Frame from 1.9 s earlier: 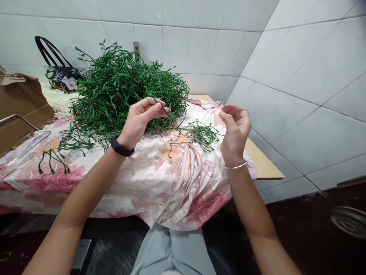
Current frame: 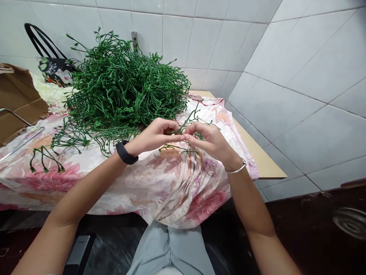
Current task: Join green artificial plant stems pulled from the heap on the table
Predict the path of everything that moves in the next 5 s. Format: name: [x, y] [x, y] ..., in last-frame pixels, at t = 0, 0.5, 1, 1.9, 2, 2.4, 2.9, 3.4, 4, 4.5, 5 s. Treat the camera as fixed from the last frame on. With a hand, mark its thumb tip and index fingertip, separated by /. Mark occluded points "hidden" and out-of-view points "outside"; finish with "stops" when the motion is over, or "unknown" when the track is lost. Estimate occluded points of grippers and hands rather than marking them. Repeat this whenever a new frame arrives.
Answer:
green branched artificial stem: [182, 131] [183, 131] [181, 130] [184, 128] [185, 127] [178, 122] [178, 122] [200, 126] [211, 120] [259, 95] [212, 100]
left hand: [189, 138]/[176, 141] [182, 136]/[173, 140] [184, 133]/[172, 136] [171, 114]/[169, 118] [165, 105]/[166, 110] [151, 90]/[161, 95] [154, 93]/[165, 96] [153, 90]/[163, 93] [152, 91]/[165, 94] [147, 95]/[154, 85] [120, 78]/[122, 63]
right hand: [185, 135]/[185, 137] [185, 136]/[188, 141] [186, 134]/[184, 136] [204, 119]/[203, 124] [211, 114]/[207, 118] [213, 114]/[212, 123] [192, 126]/[189, 134] [200, 127]/[201, 139] [209, 120]/[212, 130] [247, 100]/[240, 105] [224, 101]/[221, 98]

